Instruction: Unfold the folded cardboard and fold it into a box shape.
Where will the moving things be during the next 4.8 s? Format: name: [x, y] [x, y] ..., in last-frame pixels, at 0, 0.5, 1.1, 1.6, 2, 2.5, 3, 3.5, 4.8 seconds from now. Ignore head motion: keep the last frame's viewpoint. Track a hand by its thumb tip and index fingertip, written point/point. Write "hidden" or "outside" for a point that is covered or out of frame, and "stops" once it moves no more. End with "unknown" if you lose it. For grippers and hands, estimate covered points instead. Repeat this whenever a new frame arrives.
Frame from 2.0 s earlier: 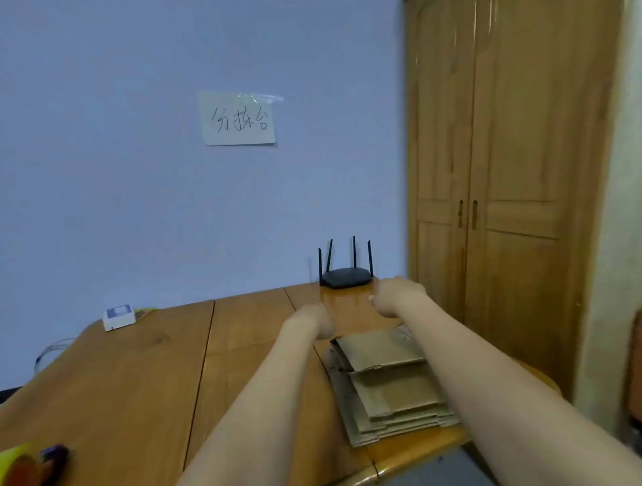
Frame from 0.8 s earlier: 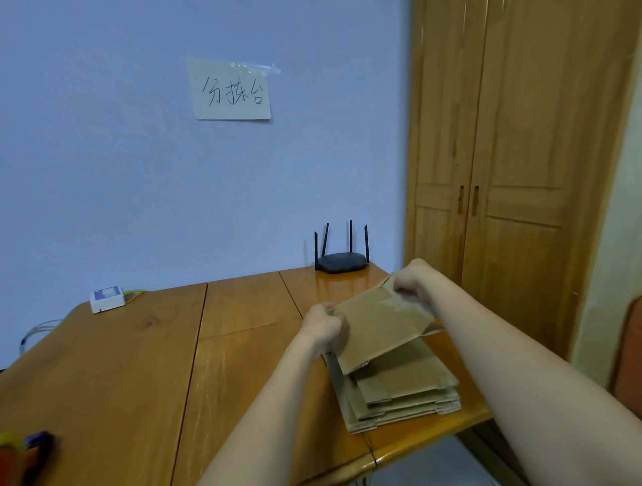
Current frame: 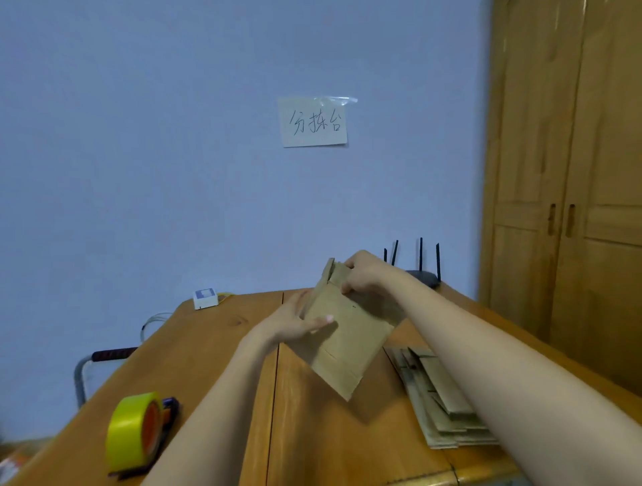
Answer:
small brown cardboard box: [346, 336] [331, 353] [329, 353] [327, 364] [321, 364] [324, 366] [324, 365] [325, 366] [330, 346]
left hand: [336, 316]/[312, 288] [322, 346]/[300, 313] [320, 358]/[293, 325] [318, 367]/[302, 340] [316, 349]/[308, 338] [309, 348]/[290, 336] [322, 357]/[303, 338] [323, 383]/[300, 346] [310, 380]/[298, 317]
right hand: [349, 291]/[351, 280] [323, 312]/[317, 311] [348, 287]/[370, 287] [332, 361]/[342, 333] [326, 365]/[344, 323] [329, 368]/[336, 345] [327, 372]/[337, 354] [340, 386]/[342, 361] [349, 326]/[346, 341]

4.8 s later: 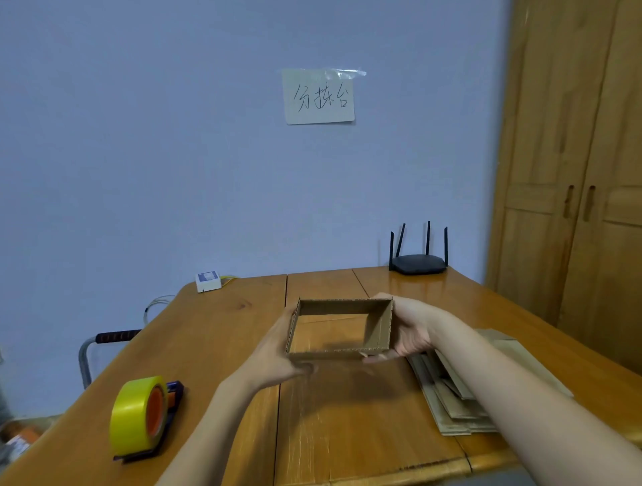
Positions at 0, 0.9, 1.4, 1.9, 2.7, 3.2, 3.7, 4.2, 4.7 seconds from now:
small brown cardboard box: [341, 331] [332, 348] [327, 357] [328, 359] [333, 362] [333, 362] [336, 363] stops
left hand: [321, 366]/[308, 301] [331, 351]/[294, 308] [323, 343]/[290, 300] [276, 308]/[298, 304] [309, 320]/[316, 309] [299, 310]/[311, 301] [314, 316]/[310, 297] [316, 321]/[310, 304] [317, 329]/[316, 314]
right hand: [361, 310]/[357, 326] [340, 362]/[361, 302] [333, 364]/[360, 296] [341, 342]/[350, 293] [356, 300]/[344, 303] [360, 299]/[346, 294] [349, 304]/[349, 310] [349, 324]/[349, 313] [350, 323]/[347, 315]

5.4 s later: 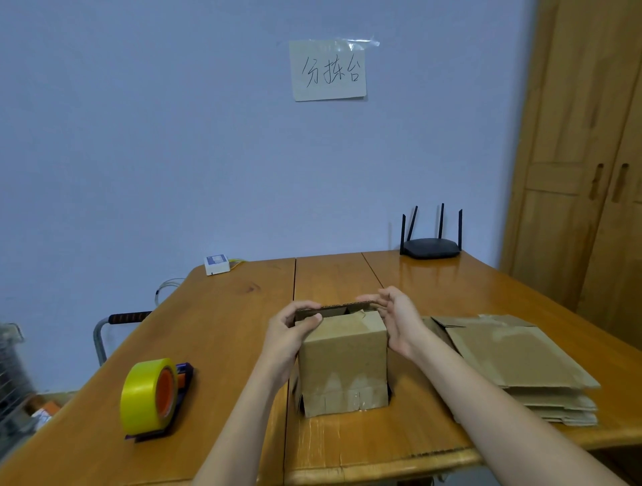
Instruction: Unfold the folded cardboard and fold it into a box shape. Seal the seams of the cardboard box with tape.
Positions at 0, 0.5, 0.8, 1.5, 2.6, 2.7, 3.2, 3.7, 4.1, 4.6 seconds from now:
orange tape dispenser with yellow tape roll: [154, 398] [154, 398] [154, 398] [154, 398] [154, 398] [154, 398] [154, 398] [154, 398] [162, 393] [175, 379]
left hand: [322, 315]/[322, 308] [320, 313]/[328, 310] [338, 315]/[345, 303] [347, 339]/[331, 300] [326, 325]/[319, 309] [323, 324]/[318, 313] [248, 318]/[246, 302] [113, 374]/[115, 377] [129, 417]/[136, 421] [162, 402]/[175, 398]
right hand: [375, 294]/[354, 302] [361, 311]/[345, 305] [361, 313]/[345, 303] [332, 312]/[342, 297] [331, 311]/[342, 295] [326, 304]/[336, 294] [280, 302]/[284, 302] [201, 369]/[202, 375] [185, 404]/[191, 399] [189, 390]/[177, 388]

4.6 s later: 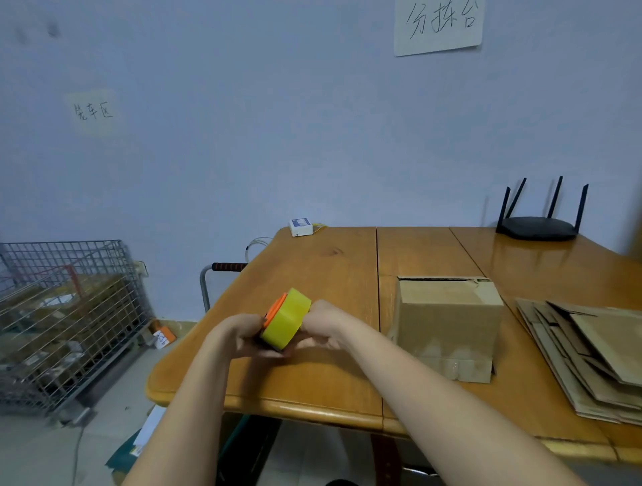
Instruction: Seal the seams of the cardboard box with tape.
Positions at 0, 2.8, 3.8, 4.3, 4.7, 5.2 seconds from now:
orange tape dispenser with yellow tape roll: [285, 320] [347, 258] [383, 239] [375, 246] [376, 248] [392, 232]
left hand: [273, 337]/[283, 336] [342, 254]/[353, 250] [379, 231]/[390, 228] [367, 247]/[380, 246] [369, 248]/[379, 243] [377, 219]/[413, 211]
right hand: [296, 331]/[285, 328] [461, 236]/[461, 244] [494, 227]/[496, 239] [493, 250]/[486, 258] [499, 251]/[486, 257] [512, 256]/[500, 256]

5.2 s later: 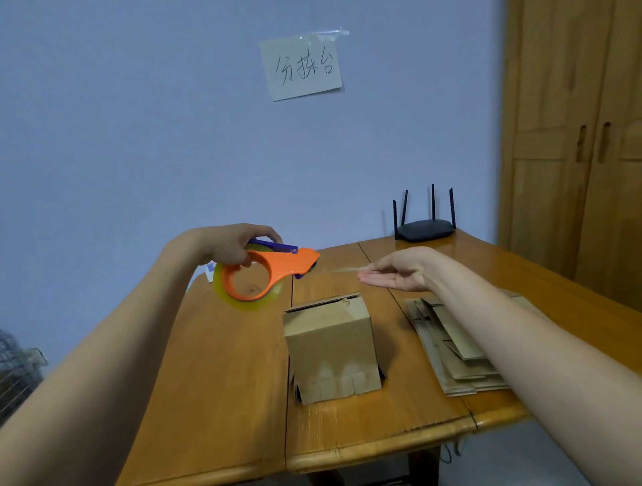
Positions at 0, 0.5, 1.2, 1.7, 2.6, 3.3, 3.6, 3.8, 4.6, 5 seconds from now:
orange tape dispenser with yellow tape roll: [261, 273] [274, 262] [280, 261] [313, 253] [318, 257] [316, 258] [316, 258] [319, 255] stops
left hand: [248, 262]/[280, 248] [256, 239]/[287, 228] [270, 229]/[301, 224] [316, 219]/[337, 223] [321, 226]/[341, 229] [318, 228]/[337, 230] [317, 228]/[337, 230] [321, 226]/[341, 228] stops
right hand: [371, 271]/[364, 272] [379, 279]/[377, 276] [385, 296]/[385, 294] [384, 328]/[382, 326] [378, 335]/[374, 335] [377, 342]/[380, 340] [368, 294]/[374, 283] [337, 316]/[368, 292] [334, 333]/[356, 307] [334, 333]/[353, 312]

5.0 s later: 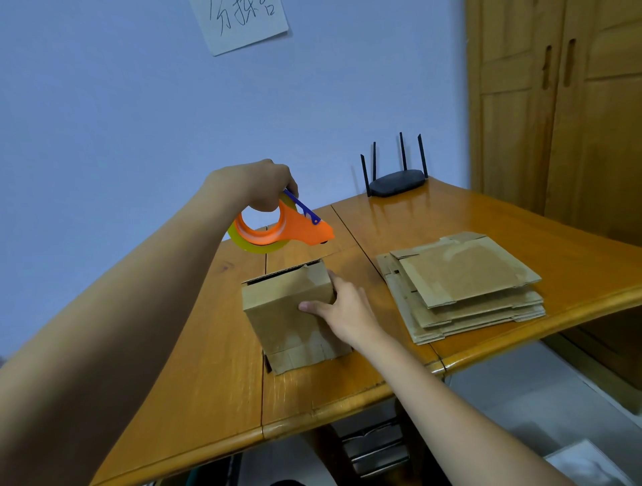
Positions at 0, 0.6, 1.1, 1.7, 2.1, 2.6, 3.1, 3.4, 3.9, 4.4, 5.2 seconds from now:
small brown cardboard box: [292, 317] [289, 319] [284, 328] [280, 327] [277, 328] [280, 329] [287, 330] [286, 330] [290, 326] [299, 328] [306, 331]
orange tape dispenser with yellow tape roll: [277, 223] [279, 225] [278, 226] [269, 231] [260, 244] [260, 252] [259, 252] [257, 252] [262, 253] [272, 259] [278, 275]
left hand: [272, 191]/[294, 188] [272, 195]/[294, 189] [267, 197]/[290, 194] [255, 202]/[280, 198] [240, 216]/[268, 210] [239, 228]/[265, 218] [240, 227]/[265, 216] [237, 226]/[264, 217] [244, 228]/[269, 218] [252, 235]/[279, 224] [256, 257]/[280, 238]
right hand: [297, 300]/[317, 276] [292, 301]/[332, 271] [250, 300]/[266, 264] [250, 316]/[278, 272] [246, 310]/[279, 283] [247, 311]/[280, 282] [255, 314]/[281, 285] [255, 313]/[282, 280] [261, 316]/[285, 278] [276, 314]/[294, 281] [294, 316]/[325, 285]

